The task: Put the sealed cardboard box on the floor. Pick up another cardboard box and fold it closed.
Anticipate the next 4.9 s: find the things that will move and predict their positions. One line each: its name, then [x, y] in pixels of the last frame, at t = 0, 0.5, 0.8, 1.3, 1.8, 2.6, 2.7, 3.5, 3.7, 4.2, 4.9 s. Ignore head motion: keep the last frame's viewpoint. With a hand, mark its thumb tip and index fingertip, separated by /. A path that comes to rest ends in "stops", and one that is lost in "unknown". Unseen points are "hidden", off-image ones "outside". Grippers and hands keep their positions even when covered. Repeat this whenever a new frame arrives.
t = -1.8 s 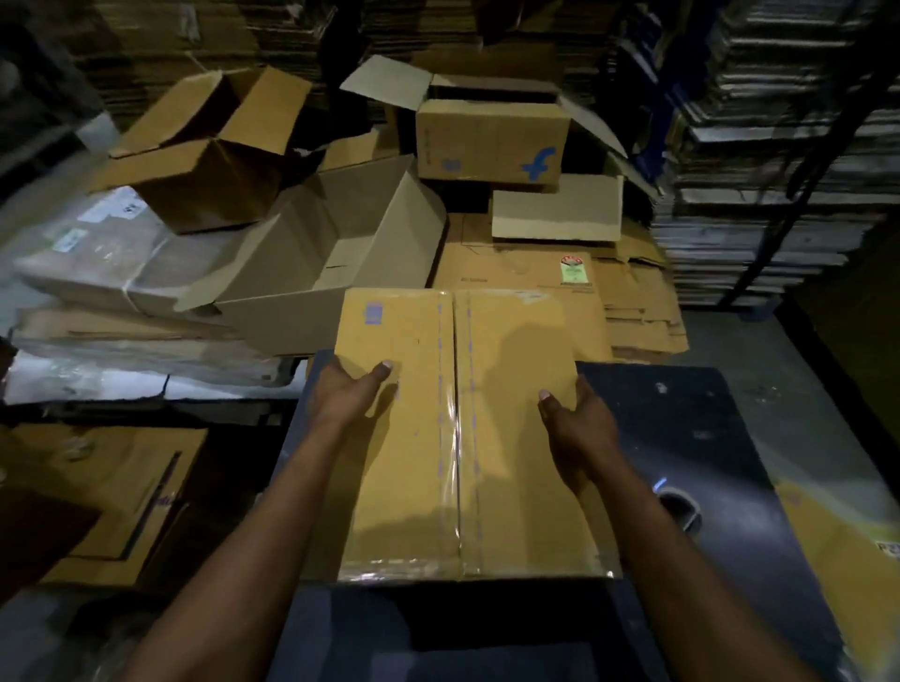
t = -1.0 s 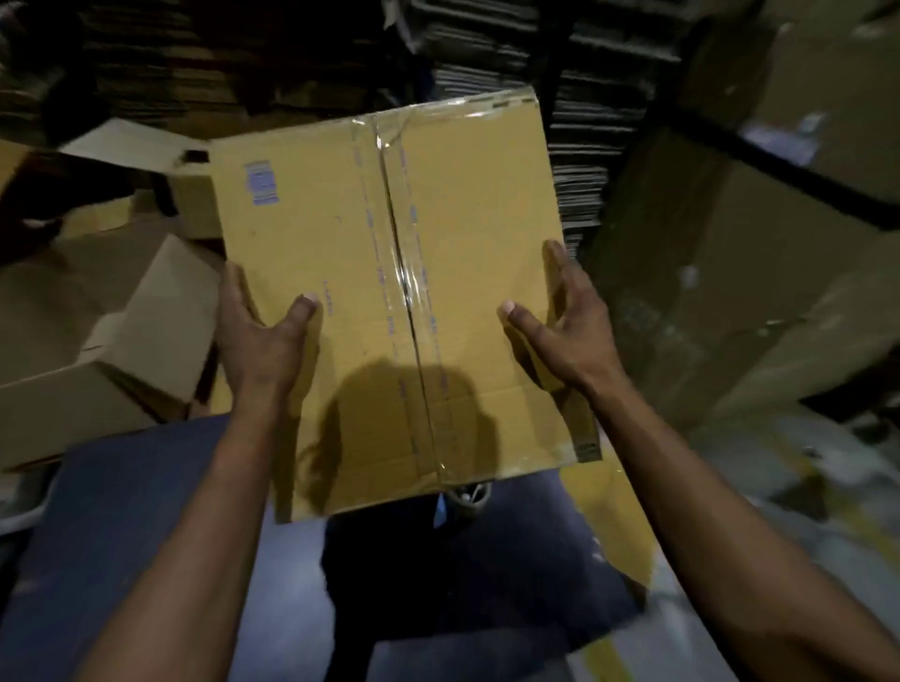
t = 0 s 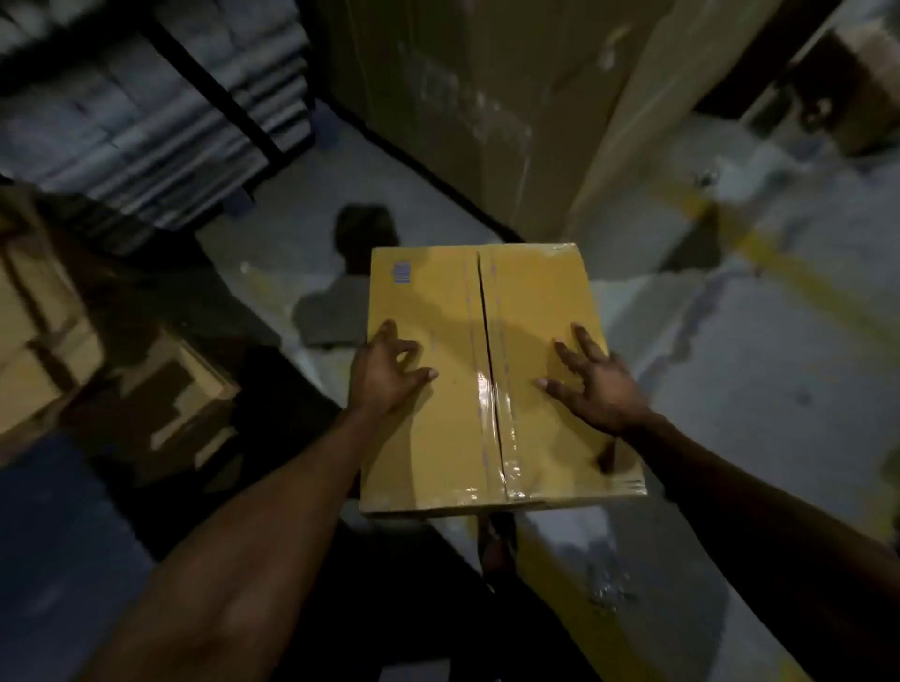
small taped yellow-brown cardboard box: [489, 373] [478, 365] [460, 368] stops
left hand: [439, 371]/[417, 349] [475, 416]/[456, 376] [465, 416]/[455, 377] [424, 469]/[415, 435] unknown
right hand: [542, 372]/[560, 335] [507, 405]/[524, 368] [508, 405]/[523, 371] [492, 485]/[503, 449] outside unknown

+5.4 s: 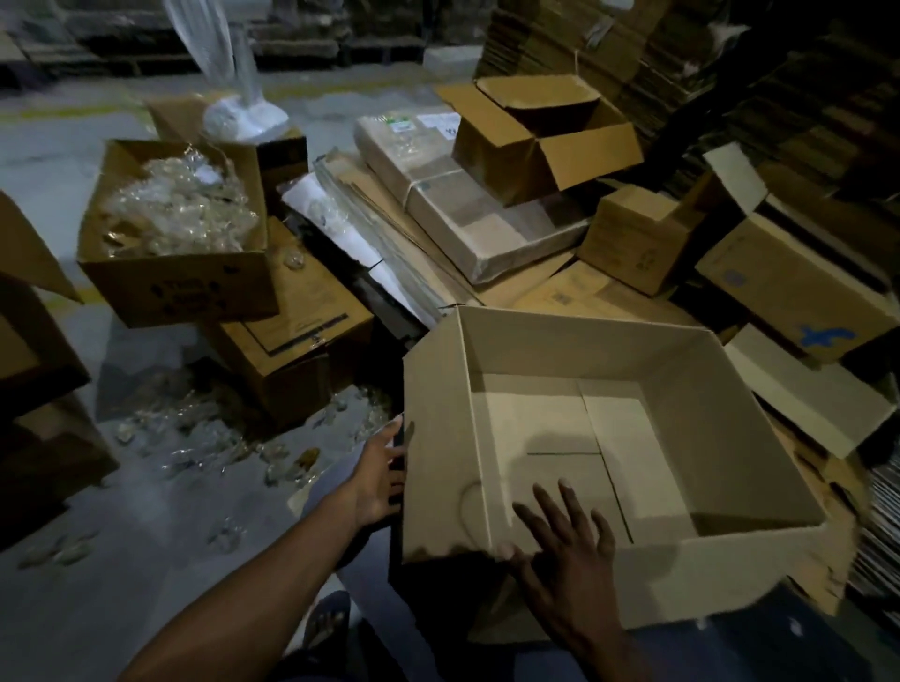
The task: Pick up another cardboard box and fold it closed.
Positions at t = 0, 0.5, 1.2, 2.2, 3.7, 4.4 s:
large cardboard box with worn flaps: [591, 464] [630, 468] [587, 465] [558, 466] [547, 457] [611, 477]
left hand: [411, 414]/[427, 450] [443, 326]/[441, 306] [578, 522]/[551, 457] [541, 518]/[550, 474] [702, 637]/[670, 536] [702, 601]/[678, 514]
right hand: [512, 533]/[518, 499] [496, 519]/[494, 457] [805, 542]/[801, 557] [723, 597]/[787, 599] [843, 542]/[739, 516] [889, 519]/[765, 463]

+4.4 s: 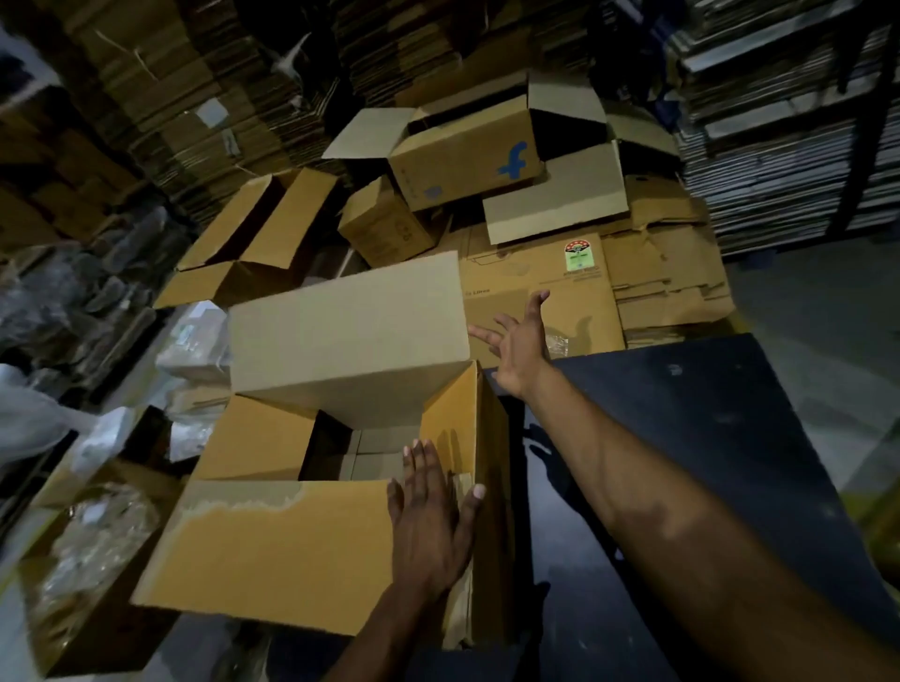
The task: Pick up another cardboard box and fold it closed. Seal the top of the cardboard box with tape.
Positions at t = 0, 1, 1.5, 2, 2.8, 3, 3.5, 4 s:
large cardboard box with worn flaps: [345, 471] [323, 490] [340, 477] [426, 489] stops
blue tape dispenser with clear tape: [598, 537] [598, 537] [598, 537] [670, 524] [484, 396] [357, 441] [183, 494] [104, 532]
left hand: [473, 479]/[424, 435] [419, 513]/[412, 442] [478, 490]/[464, 426] [501, 484]/[469, 423] [467, 434]/[482, 429] [338, 429]/[391, 441] [186, 476]/[213, 472] [202, 488]/[209, 489]
right hand: [541, 283]/[494, 314] [445, 474]/[460, 454] [538, 426]/[556, 428] [674, 495]/[660, 486] [522, 363]/[514, 330] [413, 408]/[407, 366] [258, 488]/[238, 449] [189, 536]/[168, 482]

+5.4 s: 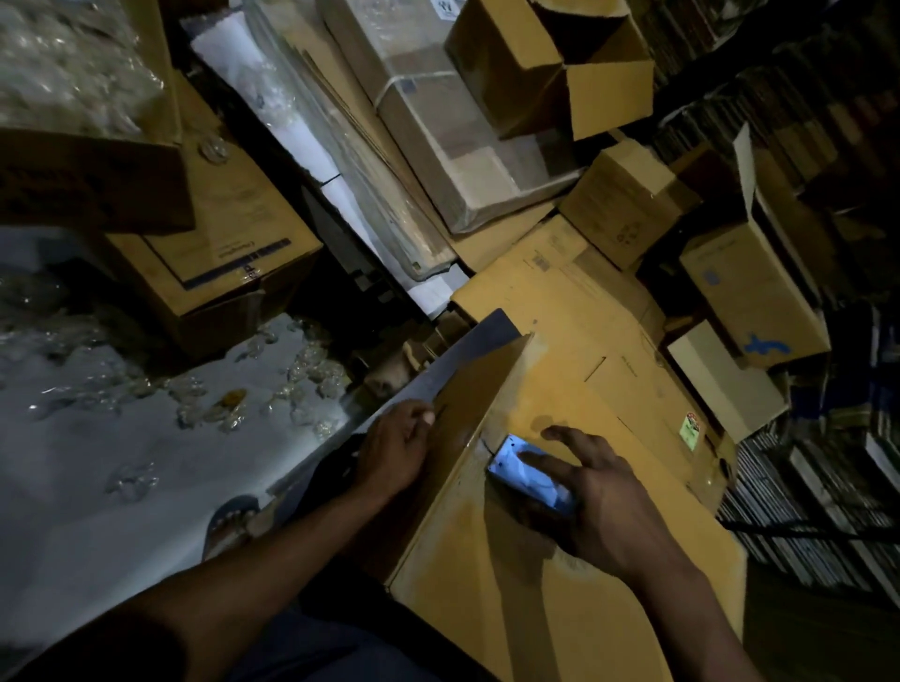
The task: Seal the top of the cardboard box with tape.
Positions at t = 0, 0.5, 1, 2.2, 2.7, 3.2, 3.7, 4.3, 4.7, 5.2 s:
blue tape dispenser with clear tape: [534, 481] [529, 478] [554, 489] [614, 555] [612, 554] [613, 555] [612, 559] [665, 606] [666, 612] [691, 624]
left hand: [431, 405]/[431, 401] [467, 468]/[458, 396] [499, 538]/[512, 423] [512, 565]/[524, 449] [538, 604]/[543, 475] [527, 577]/[498, 444] [558, 614]/[554, 489] [542, 616]/[551, 498] [559, 631]/[571, 507] [518, 558]/[511, 445]
right hand: [523, 504]/[522, 449] [524, 502]/[516, 444] [576, 513]/[538, 460] [597, 543]/[583, 505] [596, 545]/[584, 505] [595, 550]/[584, 511] [594, 552]/[583, 515] [661, 595]/[661, 589] [651, 622]/[638, 571] [608, 589]/[590, 538]

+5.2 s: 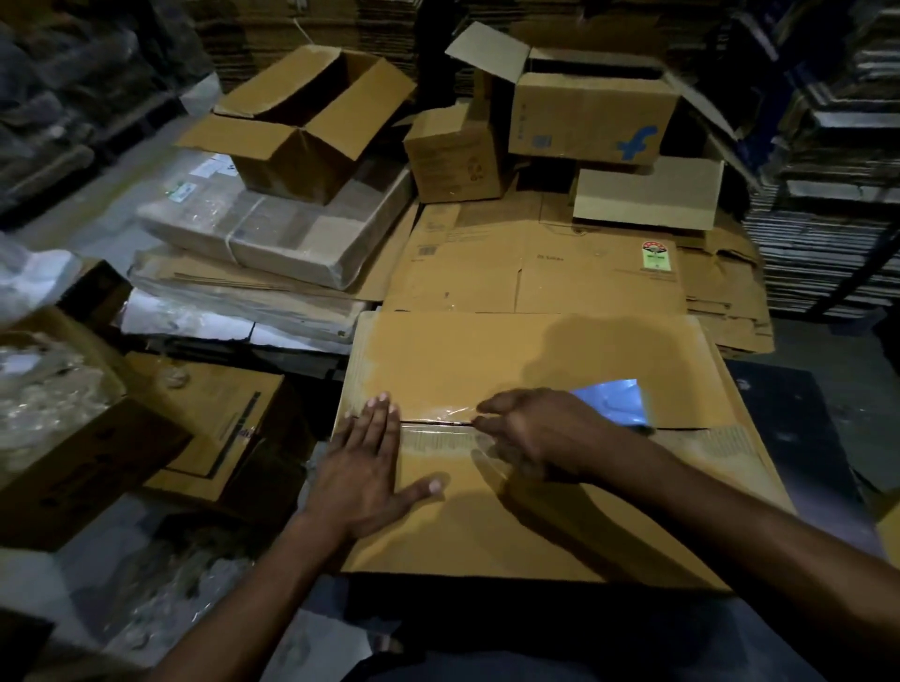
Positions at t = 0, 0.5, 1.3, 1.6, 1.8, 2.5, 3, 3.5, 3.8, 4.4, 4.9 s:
blue tape dispenser with clear tape: [607, 408] [607, 408] [573, 423] [578, 417] [588, 418] [647, 432] [643, 428] [645, 424] [649, 426] [718, 425] [721, 421]
left hand: [433, 472]/[389, 398] [453, 477]/[434, 408] [545, 484]/[530, 410] [549, 485]/[531, 403] [537, 483]/[526, 407] [629, 519]/[592, 426] [495, 456]/[457, 440] [622, 499]/[583, 413] [640, 491]/[595, 410] [668, 502]/[615, 407] [634, 461]/[565, 394]
right hand: [493, 439]/[476, 414] [452, 492]/[480, 424] [561, 425]/[557, 364] [602, 433]/[574, 402] [616, 416]/[590, 397] [671, 456]/[643, 420] [655, 453]/[630, 418] [668, 447]/[641, 413] [684, 436]/[633, 416] [745, 431]/[748, 412] [760, 433]/[715, 409]

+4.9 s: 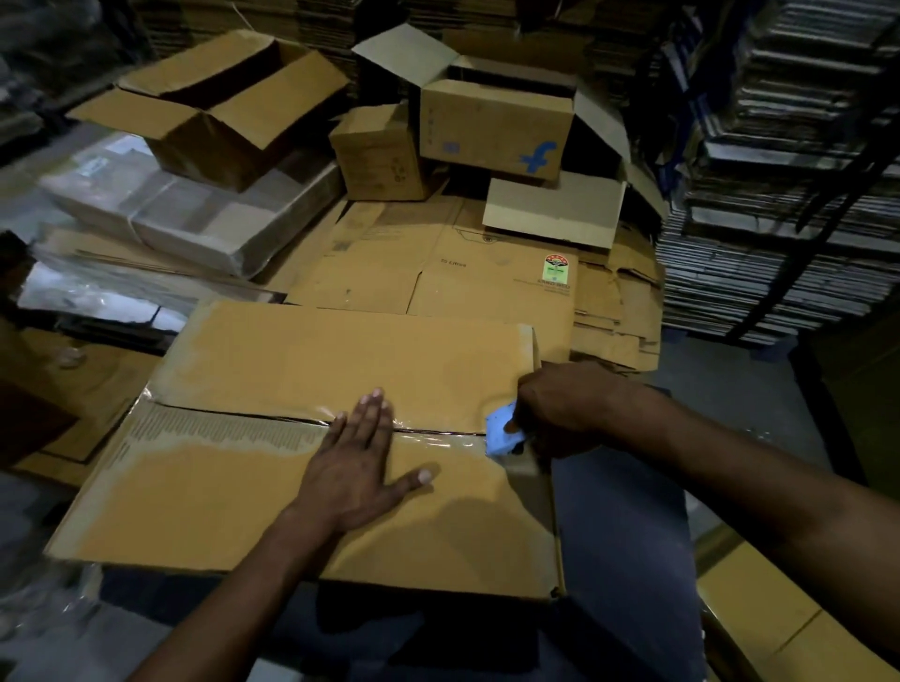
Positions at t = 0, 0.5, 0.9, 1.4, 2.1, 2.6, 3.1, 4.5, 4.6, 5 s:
blue tape dispenser with clear tape: [512, 429] [515, 435] [518, 435] [538, 431] [603, 433] [638, 437] [698, 461] [618, 521] [624, 525] [645, 526]
left hand: [429, 465]/[390, 395] [457, 490]/[416, 409] [506, 509]/[470, 414] [517, 506]/[484, 421] [569, 500]/[523, 414] [558, 478]/[541, 418] [558, 482]/[542, 419] [560, 482]/[549, 422] [565, 484]/[549, 422] [563, 504]/[547, 425]
right hand: [526, 442]/[502, 417] [516, 439]/[493, 413] [519, 435]/[497, 419] [542, 426]/[547, 410] [588, 432]/[589, 417] [631, 438]/[608, 420] [678, 455]/[710, 455] [599, 497]/[585, 486] [586, 463]/[584, 458] [555, 432]/[535, 429]

